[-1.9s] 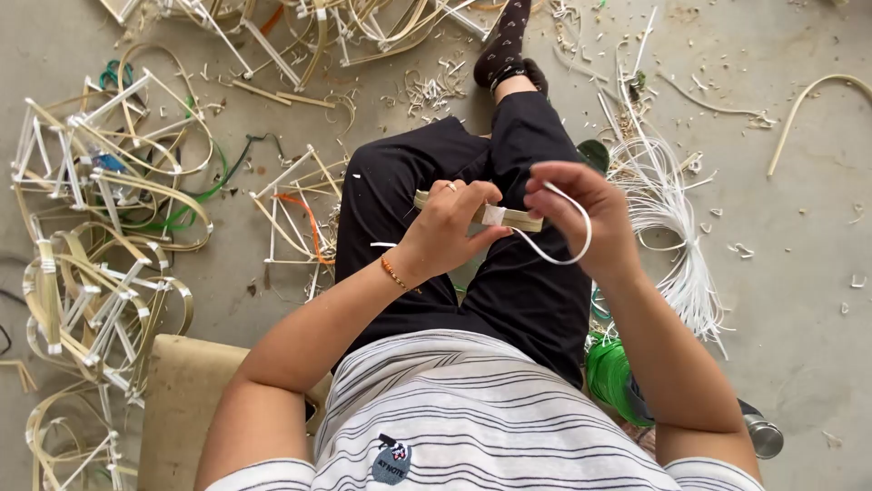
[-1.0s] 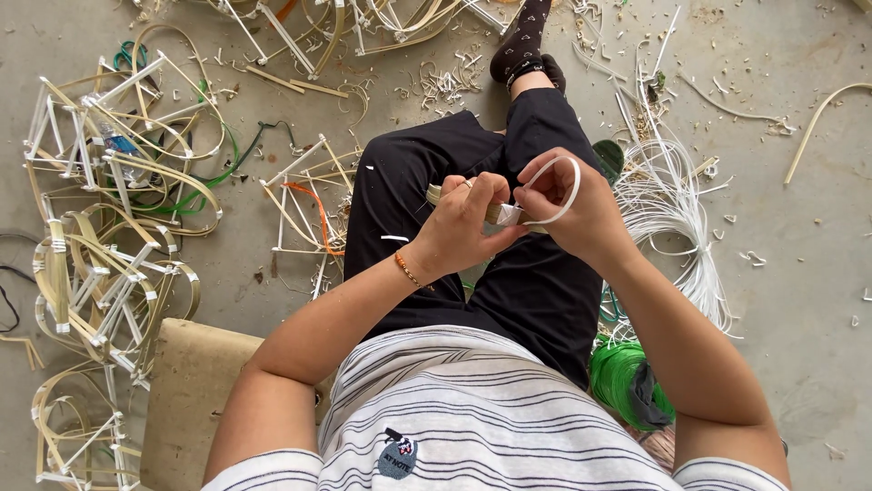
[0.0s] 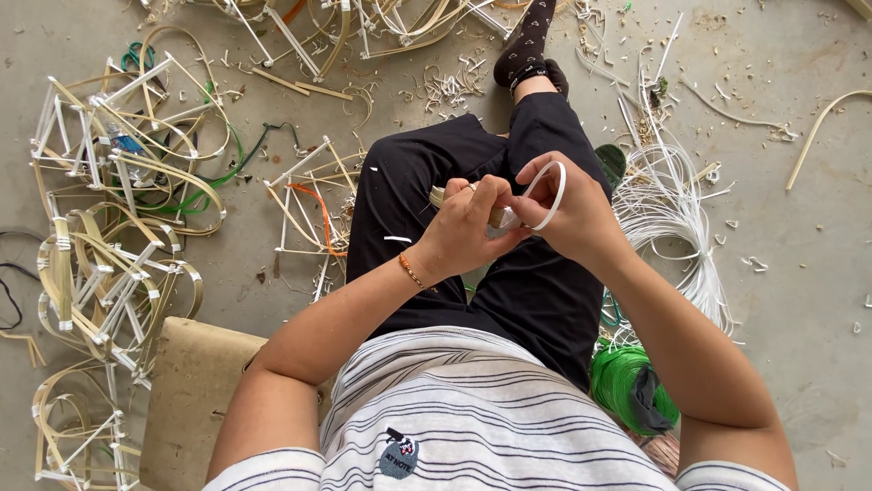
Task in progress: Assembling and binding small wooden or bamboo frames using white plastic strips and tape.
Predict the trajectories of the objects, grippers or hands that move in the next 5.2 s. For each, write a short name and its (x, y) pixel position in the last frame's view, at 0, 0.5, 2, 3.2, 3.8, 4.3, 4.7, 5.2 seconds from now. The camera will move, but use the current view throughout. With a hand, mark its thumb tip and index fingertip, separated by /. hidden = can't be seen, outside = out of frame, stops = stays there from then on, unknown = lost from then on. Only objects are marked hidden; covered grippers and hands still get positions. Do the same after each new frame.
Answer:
U-shaped bamboo frame with white crossbars: (499, 217) (499, 216) (518, 211) (519, 208) (526, 216) (532, 219) (536, 216) (537, 209)
white plastic binding strip: (561, 188) (577, 187) (593, 178) (569, 158) (557, 161) (560, 164) (549, 160) (532, 156)
left hand: (529, 235)/(507, 202) (529, 237)/(506, 202) (539, 230)/(522, 190) (534, 219)/(518, 183) (528, 222)/(519, 201) (530, 220)/(521, 205) (528, 219)/(520, 206) (529, 206)/(511, 201)
right hand: (510, 200)/(528, 183) (514, 203)/(527, 186) (536, 197)/(539, 187) (535, 188)/(533, 175) (526, 195)/(525, 180) (527, 199)/(525, 186) (531, 192)/(526, 176) (553, 199)/(562, 184)

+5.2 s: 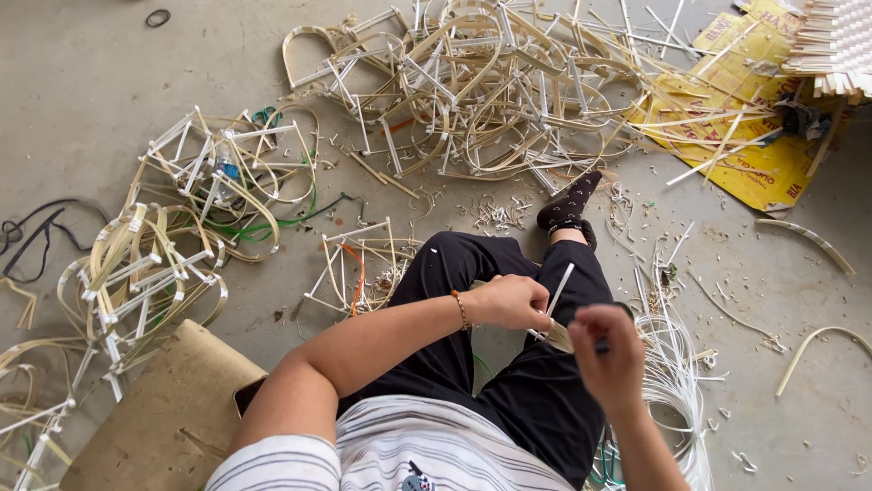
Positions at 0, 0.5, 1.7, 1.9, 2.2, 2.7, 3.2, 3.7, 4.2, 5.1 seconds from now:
U-shaped bamboo frame with white crossbars: (552, 333) (532, 333) (542, 331) (550, 336) (544, 334) (554, 298) (564, 375) (556, 383) (563, 331) (579, 312)
white plastic binding strip: (560, 289) (568, 288) (499, 404) (531, 400) (587, 348) (665, 348) (689, 447) (583, 458) (566, 245) (538, 264)
left hand: (547, 327)/(532, 319) (564, 333)/(551, 334) (544, 314)/(538, 328) (549, 336)/(537, 334) (544, 336)/(531, 337) (570, 332)/(584, 323) (547, 366)/(568, 346) (546, 374)/(567, 356) (551, 241)/(561, 237) (513, 335)/(514, 337)
right hand: (574, 325)/(584, 316) (550, 343)/(554, 334) (530, 354)/(543, 344) (526, 350)/(539, 348) (553, 340)/(555, 340) (606, 331)/(610, 315) (592, 373)/(595, 360) (557, 428)/(558, 417) (715, 370)/(722, 353) (549, 355)/(550, 339)

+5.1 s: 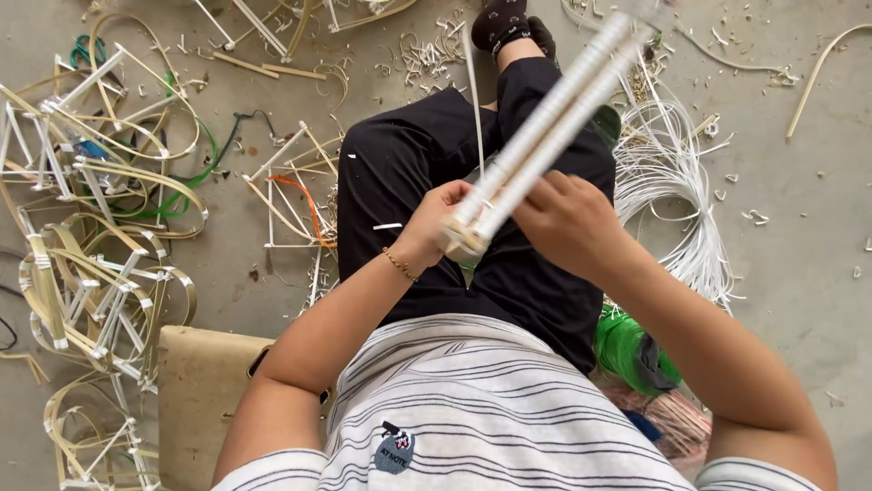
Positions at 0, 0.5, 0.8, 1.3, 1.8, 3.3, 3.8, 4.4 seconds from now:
U-shaped bamboo frame with white crossbars: (538, 143) (548, 143) (558, 163) (612, 206) (624, 249) (600, 206) (626, 251) (590, 205)
white plastic binding strip: (476, 102) (516, 196) (516, 158) (506, 214) (517, 221) (551, 212) (516, 200) (502, 195)
left hand: (480, 199)/(484, 199) (483, 202)/(488, 202) (483, 206)/(489, 202) (491, 208)/(497, 203) (496, 216)/(501, 211) (503, 211)/(504, 209) (504, 210)/(505, 207) (495, 206)/(497, 205)
right hand: (516, 214)/(510, 195) (585, 198)/(582, 198) (558, 199)/(548, 194) (496, 235)/(502, 231) (501, 231)/(501, 226) (592, 208)/(570, 194) (511, 216)/(517, 207) (516, 222)/(525, 209)

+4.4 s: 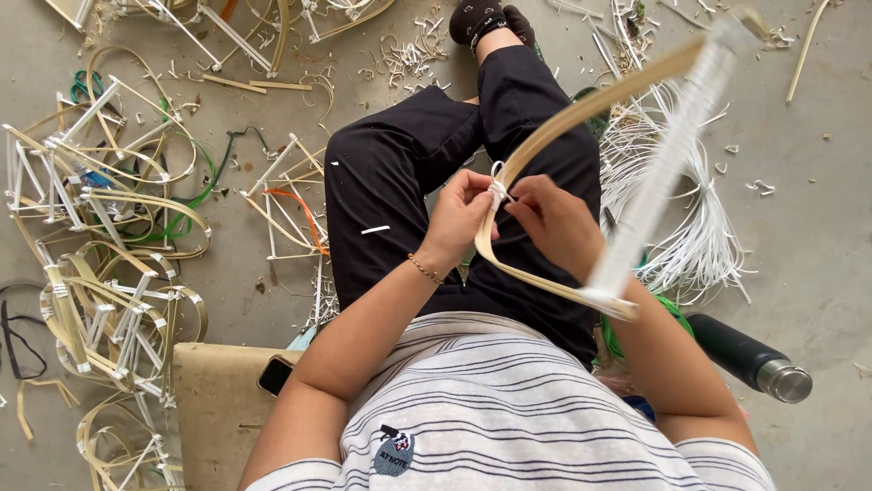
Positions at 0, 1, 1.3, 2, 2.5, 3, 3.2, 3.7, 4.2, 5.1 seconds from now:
U-shaped bamboo frame with white crossbars: (593, 177) (562, 185) (504, 151) (491, 202) (409, 227) (402, 231) (423, 168) (457, 127) (485, 158) (472, 50)
white plastic binding strip: (499, 177) (502, 197) (514, 204) (522, 215) (530, 231) (561, 281) (580, 231) (626, 153) (630, 161) hidden
teal-handled scissors: (627, 244) (627, 244) (627, 244) (627, 244) (627, 244) (627, 244) (627, 244) (606, 240) (672, 227) (680, 217)
left hand: (494, 189)/(496, 188) (500, 198)/(498, 198) (496, 214)/(495, 205) (501, 224)/(512, 213) (499, 217)/(514, 226) (524, 273)/(517, 292) (544, 227)/(539, 245) (558, 157)/(579, 175) (572, 169)/(580, 183) (481, 123)/(479, 106)
right hand: (515, 204)/(523, 189) (511, 194)/(528, 202) (527, 203)/(537, 204) (530, 216)/(528, 208) (560, 237)/(572, 247) (580, 282)/(586, 297) (636, 213)/(620, 229) (609, 259)/(618, 229) (643, 238)/(672, 209) (654, 230)/(681, 210)

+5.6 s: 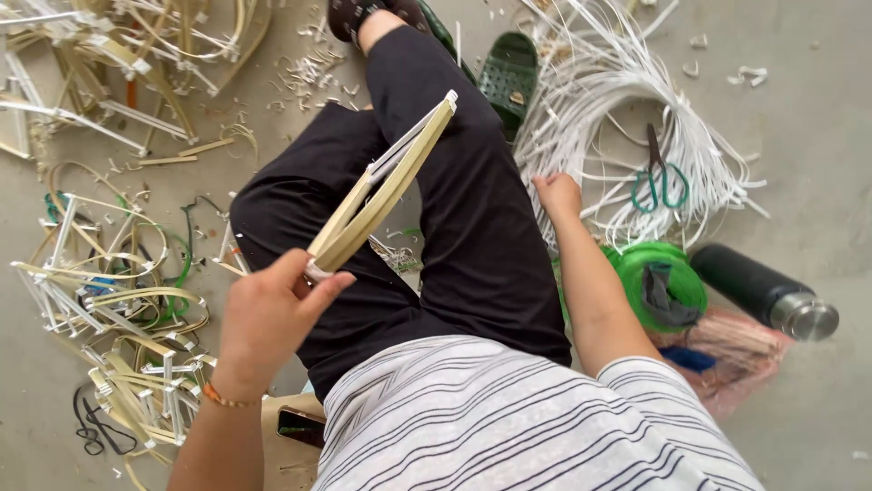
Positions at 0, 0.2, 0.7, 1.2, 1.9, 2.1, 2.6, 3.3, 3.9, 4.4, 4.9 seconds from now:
U-shaped bamboo frame with white crossbars: (384, 184) (356, 230) (409, 286) (379, 279) stops
white plastic binding strip: hidden hidden hidden (500, 218) (295, 253) (215, 162) (333, 165) (356, 203) (332, 210) (396, 184) (268, 254)
teal-handled scissors: (658, 177) (658, 177) (658, 177) (658, 177) (658, 177) (658, 177) (675, 167) (637, 195) (437, 316) (428, 300) (418, 282)
left hand: (345, 278)/(316, 280) (348, 309)/(309, 307) (434, 380)/(416, 378) (483, 255)/(486, 245) (167, 328)/(156, 296) (255, 245)/(276, 247) (334, 257)/(347, 252) (385, 229)/(392, 232) (382, 230)/(390, 233) (418, 269)/(421, 263) (58, 325)/(85, 324)
right hand: (533, 176)/(543, 186) (550, 184)/(554, 188) (570, 125)/(561, 125) (527, 195)/(523, 185) (638, 121)/(638, 131) (577, 177)/(576, 170) (655, 181)/(673, 155) (614, 205)/(651, 179) (451, 304)/(462, 268) (476, 219)/(473, 184) (532, 192)/(542, 191)

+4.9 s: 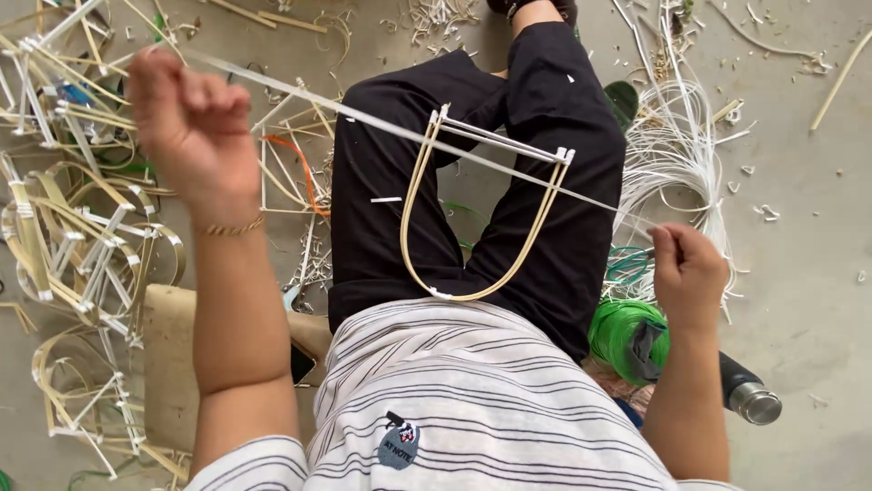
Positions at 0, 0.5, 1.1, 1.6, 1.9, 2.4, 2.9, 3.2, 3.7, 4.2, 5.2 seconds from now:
U-shaped bamboo frame with white crossbars: (477, 205) (485, 193) (503, 197) (512, 190) (561, 143) (507, 196) (506, 208) (502, 228) (488, 231) (492, 231) (519, 223)
white plastic binding strip: (429, 142) (676, 237) (620, 159) (621, 160) (632, 179) (608, 150) (592, 109) (620, 117) (560, 181) (569, 146) (501, 127)
left hand: (138, 62)/(175, 83) (428, 162)/(417, 155) (438, 176)/(441, 164) (441, 174)/(447, 151) (482, 158)/(478, 120) (474, 185)/(478, 200) (457, 178)/(454, 201) (466, 200)/(459, 222) (485, 210)/(485, 222) (489, 206)/(503, 209) (500, 215)/(508, 198)
right hand: (657, 227)/(660, 231) (710, 233)/(710, 225) (591, 233)/(575, 226) (605, 231)/(590, 226) (664, 164)/(652, 158) (621, 211)/(601, 208) (568, 164)/(561, 164) (574, 190)/(572, 187) (494, 245)/(495, 251) (508, 227)/(520, 225) (537, 195)/(543, 191)

